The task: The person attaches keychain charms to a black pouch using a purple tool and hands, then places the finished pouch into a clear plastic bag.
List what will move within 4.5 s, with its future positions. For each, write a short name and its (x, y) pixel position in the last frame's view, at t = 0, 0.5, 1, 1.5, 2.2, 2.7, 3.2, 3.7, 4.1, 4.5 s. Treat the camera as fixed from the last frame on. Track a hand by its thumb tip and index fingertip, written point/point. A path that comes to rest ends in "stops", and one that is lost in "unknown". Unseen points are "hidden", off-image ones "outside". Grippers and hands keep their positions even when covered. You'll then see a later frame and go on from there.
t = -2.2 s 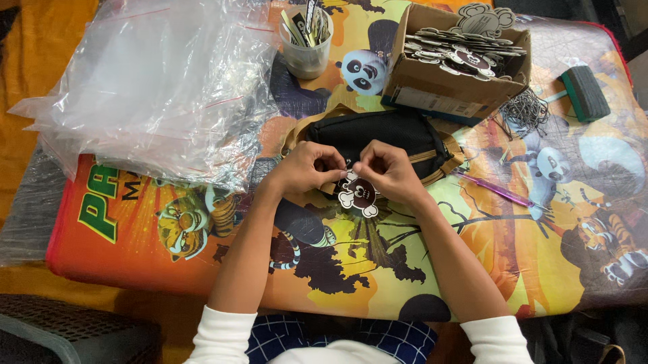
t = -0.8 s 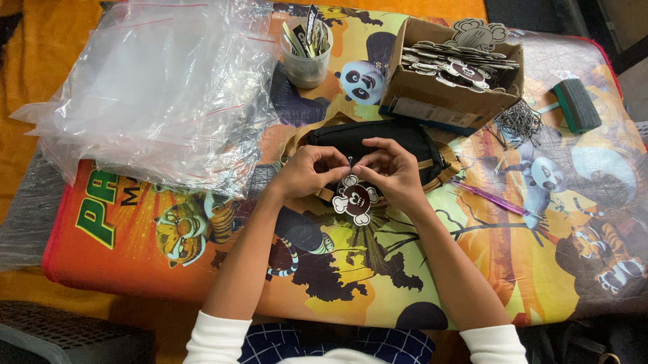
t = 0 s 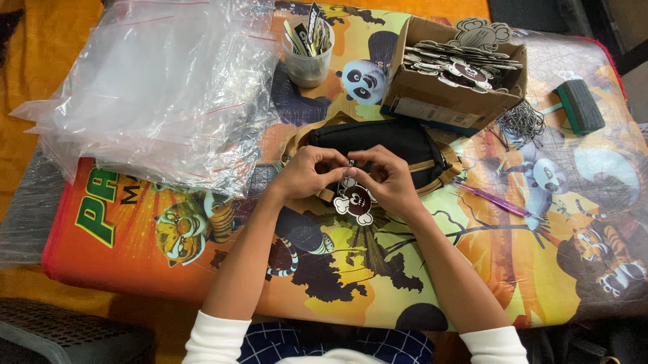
left hand: (348, 169)/(354, 169) (349, 173)/(355, 171) (349, 170)/(352, 169) (349, 173)/(352, 165) (350, 174)/(353, 164) (351, 164)/(354, 163) (355, 176)/(353, 176) (347, 172)/(352, 169) (346, 172)/(349, 169) (343, 170)/(342, 160)
right hand: (348, 172)/(349, 154) (352, 168)/(353, 163) (355, 165)/(350, 163) (348, 170)/(349, 166) stops

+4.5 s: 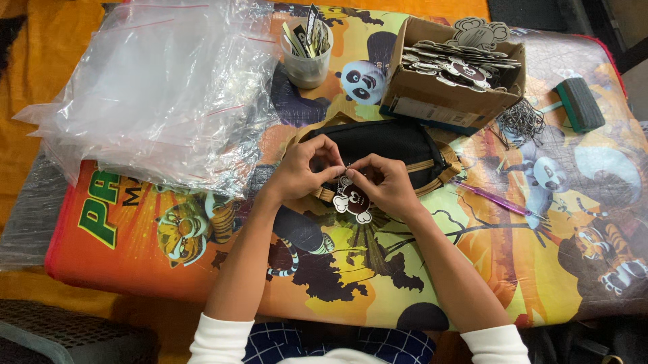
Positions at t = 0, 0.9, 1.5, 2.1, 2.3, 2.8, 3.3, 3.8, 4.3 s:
left hand: (343, 170)/(342, 160) (336, 167)/(338, 168) (336, 168)/(341, 167) (342, 169)/(345, 166) (343, 169)/(348, 167) (344, 170)/(344, 172) (347, 179)/(348, 178) (341, 176)/(345, 176) (341, 177)/(343, 179)

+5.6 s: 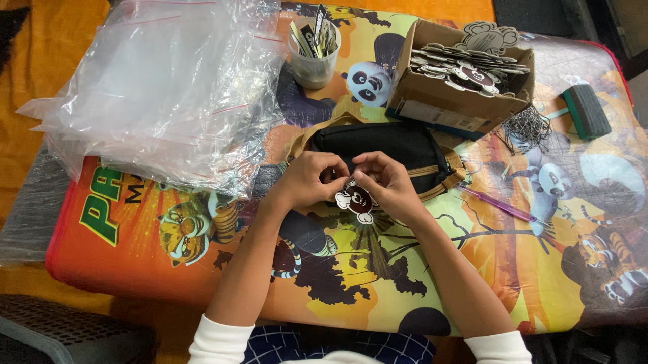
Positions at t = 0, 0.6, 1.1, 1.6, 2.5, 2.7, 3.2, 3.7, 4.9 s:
black pouch with tan strap: (375, 156) (375, 156) (375, 156) (375, 156) (375, 156) (375, 156) (375, 156) (373, 160) (352, 163)
brown and white bear charm tag: (356, 200) (356, 201) (359, 199) (359, 198) (358, 198) (359, 198) (363, 197) (359, 176) (341, 194)
left hand: (346, 179)/(347, 179) (354, 174)/(354, 172) (349, 174)/(352, 173) (340, 181)/(338, 181) (334, 173)/(331, 174) (333, 173)/(329, 173) (346, 198)/(337, 180) (341, 205)/(338, 186) (292, 144)/(273, 87)
right hand: (354, 174)/(354, 160) (357, 171)/(358, 156) (355, 174)/(358, 154) (364, 176)/(362, 158) (364, 185)/(358, 173) (364, 186)/(357, 176) (354, 222)/(349, 179) (371, 167)/(368, 163) (437, 132)/(436, 128)

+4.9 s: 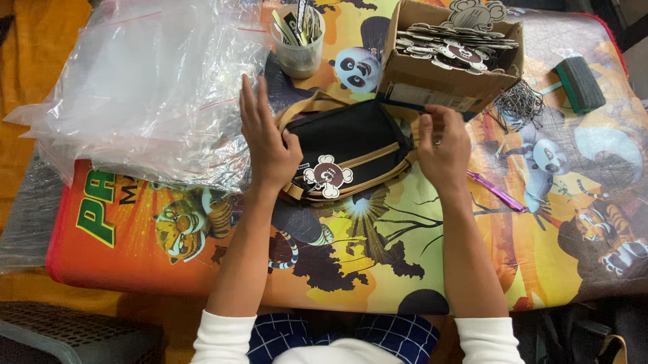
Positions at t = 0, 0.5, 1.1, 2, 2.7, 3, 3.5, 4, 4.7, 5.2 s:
black pouch with tan strap: (344, 150) (341, 149) (343, 147) (339, 147) (342, 145) (354, 172) (356, 171) (357, 171) (360, 171) (359, 165)
purple toothbrush: (489, 188) (466, 175) (449, 189) (389, 185) (416, 170) (417, 157) (431, 174) (429, 221) (389, 221) (417, 213)
left hand: (283, 134)/(258, 76) (352, 180)/(352, 141) (340, 176)/(350, 155) (316, 158)/(333, 146) (344, 170)/(344, 159) (354, 185)/(358, 184) (354, 188)/(356, 183) (358, 217)/(353, 186) (360, 216)/(354, 184) (365, 205)/(355, 178)
right hand: (429, 114)/(427, 110) (459, 175)/(472, 173) (444, 198)/(451, 188) (399, 192)/(391, 182) (427, 180)/(432, 175) (429, 154)/(433, 157) (450, 180)/(454, 176) (445, 236)/(440, 231) (398, 243)/(383, 211) (423, 230)/(412, 202)

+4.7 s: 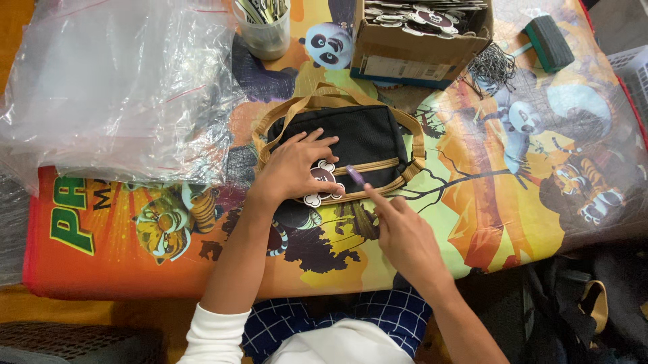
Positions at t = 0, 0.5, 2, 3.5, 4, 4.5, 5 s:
purple toothbrush: (373, 195) (399, 184) (385, 212) (410, 204) (470, 171) (499, 196) (499, 196)
left hand: (345, 195)/(335, 163) (348, 183)/(336, 158) (347, 191)/(339, 158) (337, 203)/(337, 157) (295, 125)/(260, 91) (263, 110)/(257, 109) (246, 111)/(236, 114)
right hand: (385, 217)/(367, 187) (407, 201)/(395, 175) (393, 229)/(379, 199) (419, 214)/(408, 184) (465, 182)/(466, 159) (406, 156)/(437, 113) (427, 136)/(437, 98)

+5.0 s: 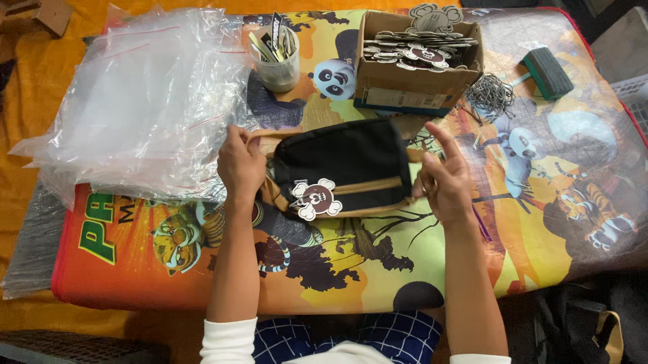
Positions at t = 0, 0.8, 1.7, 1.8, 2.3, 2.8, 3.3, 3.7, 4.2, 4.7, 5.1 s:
black pouch with tan strap: (341, 167) (350, 167) (350, 167) (352, 167) (351, 169) (352, 169) (358, 175) (349, 183) (341, 184) (336, 173) (342, 174)
brown and white bear charm tag: (316, 198) (343, 200) (317, 174) (318, 171) (311, 168) (315, 169) (299, 182) hidden hidden hidden (311, 199)
left hand: (257, 137)/(248, 140) (346, 184)/(363, 162) (346, 208)/(343, 202) (344, 204)/(341, 202) (352, 204)/(344, 202) (347, 201)/(349, 203) (356, 187)/(353, 186) (351, 190)/(344, 190) (359, 212)/(356, 209) (353, 204)/(360, 204) (365, 255)/(348, 209)
right hand: (421, 160)/(431, 126) (395, 206)/(421, 149) (401, 304)/(372, 259) (375, 315)/(371, 252) (346, 307)/(327, 274) (346, 299)/(338, 262) (366, 292)/(361, 267) (382, 234)/(368, 229) (349, 216)/(349, 187) (352, 213)/(343, 196) (342, 197)/(339, 183)

